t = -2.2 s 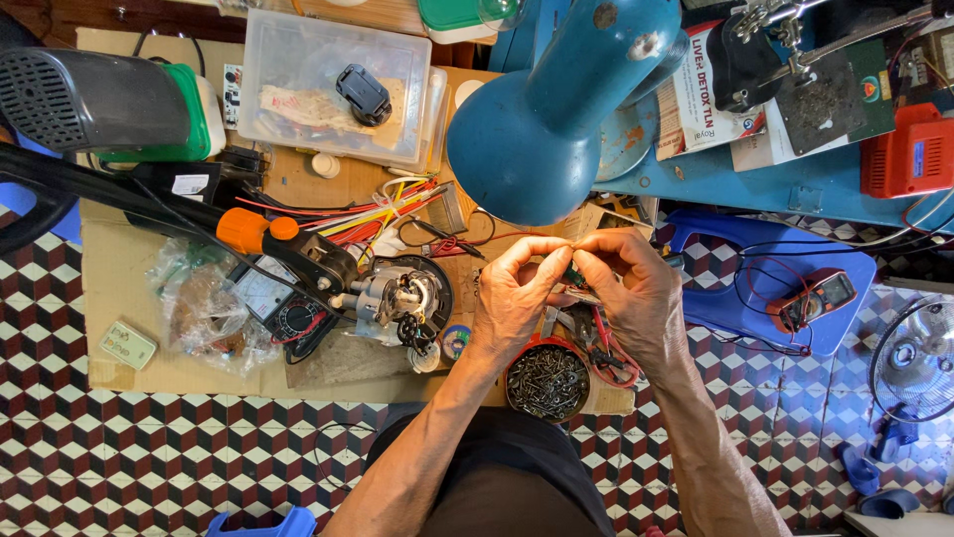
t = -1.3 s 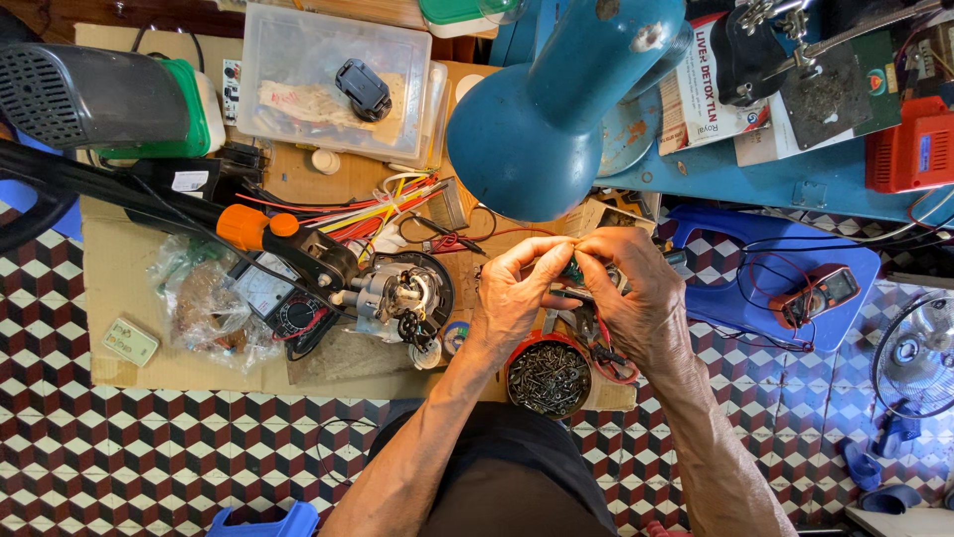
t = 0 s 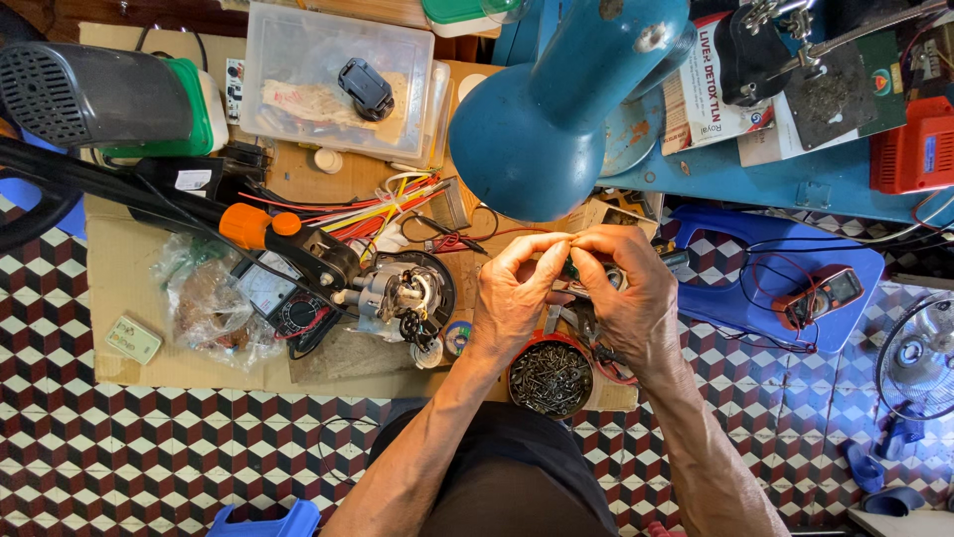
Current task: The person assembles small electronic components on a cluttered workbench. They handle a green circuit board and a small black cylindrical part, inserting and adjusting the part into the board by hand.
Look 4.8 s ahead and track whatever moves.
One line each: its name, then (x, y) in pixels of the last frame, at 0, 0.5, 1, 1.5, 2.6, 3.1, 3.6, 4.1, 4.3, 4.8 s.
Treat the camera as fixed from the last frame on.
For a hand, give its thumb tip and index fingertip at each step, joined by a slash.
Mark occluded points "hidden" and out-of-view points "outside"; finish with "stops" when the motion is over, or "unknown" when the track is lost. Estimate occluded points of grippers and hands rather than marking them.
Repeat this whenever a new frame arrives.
right hand: (581, 253)/(583, 242) (588, 252)/(583, 248) (591, 255)/(584, 251) (590, 255)/(585, 249) (586, 254)/(587, 248) (585, 254)/(591, 251) (590, 253)/(597, 247) (588, 255)/(595, 251) (588, 253)/(595, 249) (599, 249)/(593, 246)

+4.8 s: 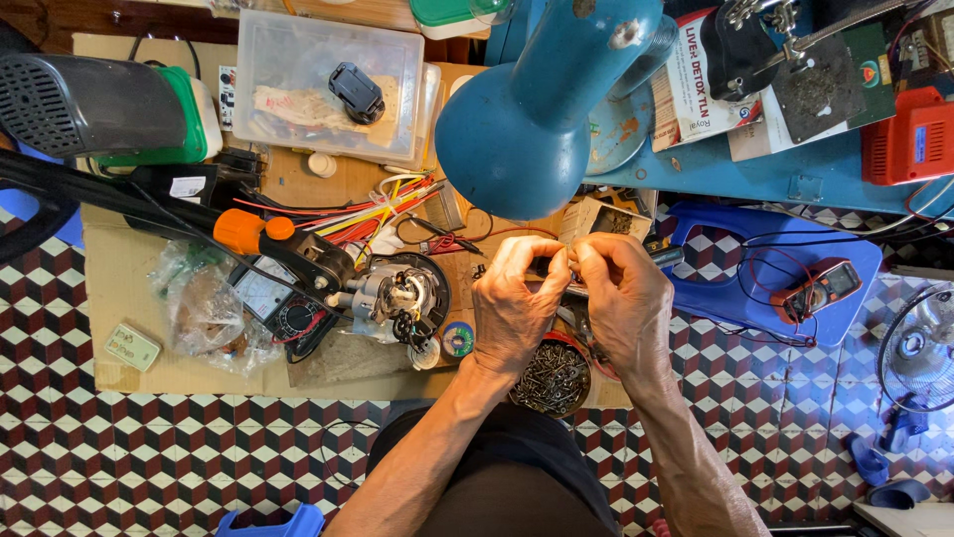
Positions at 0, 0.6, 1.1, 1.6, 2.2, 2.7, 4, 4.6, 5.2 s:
left hand: (563, 252)/(554, 249) (569, 254)/(564, 244) (539, 238)/(561, 229) (528, 243)/(554, 224) (543, 252)/(547, 218) (540, 254)/(544, 219) (549, 253)/(553, 219) (548, 256)/(556, 223) (547, 263)/(556, 234)
right hand: (587, 250)/(581, 247) (593, 245)/(583, 237) (615, 237)/(600, 235) (606, 248)/(604, 229) (565, 254)/(566, 242) (564, 255)/(566, 246) (571, 263)/(569, 249) (581, 264)/(581, 247) (571, 273)/(577, 251)

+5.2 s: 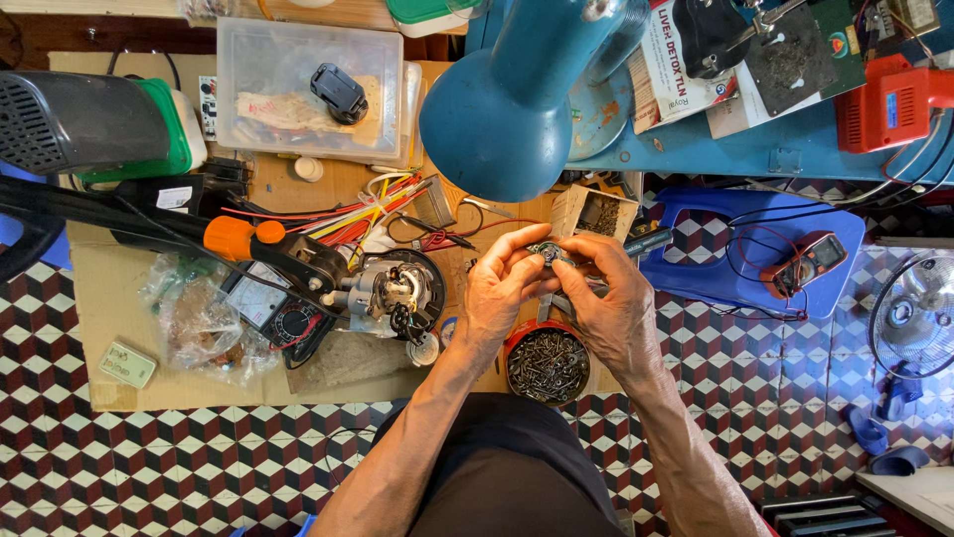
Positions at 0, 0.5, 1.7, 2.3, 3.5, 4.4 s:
small green circuit board with round component: (547, 252) (543, 256) (546, 257) (532, 253) (527, 250) (522, 252)
left hand: (536, 258)/(544, 229) (531, 259)/(538, 234) (525, 247)/(540, 226) (509, 240)/(519, 215) (503, 241)/(514, 220) (498, 245)/(509, 225)
right hand: (561, 266)/(565, 243) (554, 269)/(558, 244) (570, 262)/(579, 233) (658, 158)/(659, 156) (580, 228)/(573, 222) (567, 222)/(560, 229)

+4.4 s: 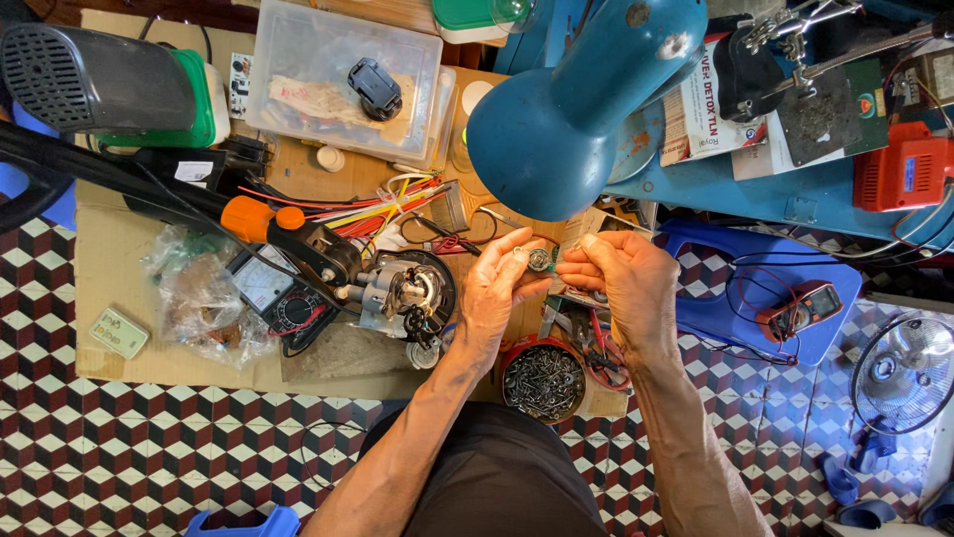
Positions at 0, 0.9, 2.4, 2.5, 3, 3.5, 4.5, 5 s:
small green circuit board with round component: (541, 261) (544, 267) (544, 302) stops
left hand: (519, 251)/(531, 232) (524, 254)/(543, 234) (544, 268)/(548, 269) (546, 269)/(550, 270) stops
right hand: (592, 236)/(583, 242) (577, 247)/(570, 247) (565, 264)/(561, 257) (565, 265)/(562, 258) (564, 266)/(563, 263) stops

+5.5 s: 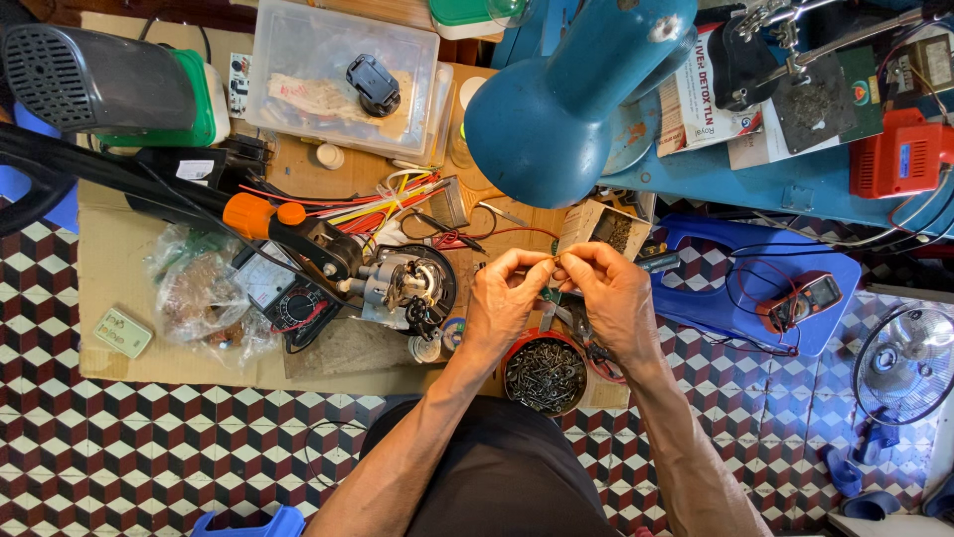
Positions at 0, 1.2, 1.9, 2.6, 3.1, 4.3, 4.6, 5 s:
small green circuit board with round component: (549, 295) (551, 295) (549, 277) (551, 277) (552, 282) (544, 275) stops
left hand: (546, 263)/(552, 261) (551, 264)/(554, 264) (520, 251)/(556, 250) (529, 271)/(554, 259) (544, 272)/(556, 256) (539, 276)/(547, 250) stops
right hand: (568, 259)/(562, 254) (567, 266)/(570, 260) (570, 264)/(565, 264) (561, 272)/(563, 271) stops

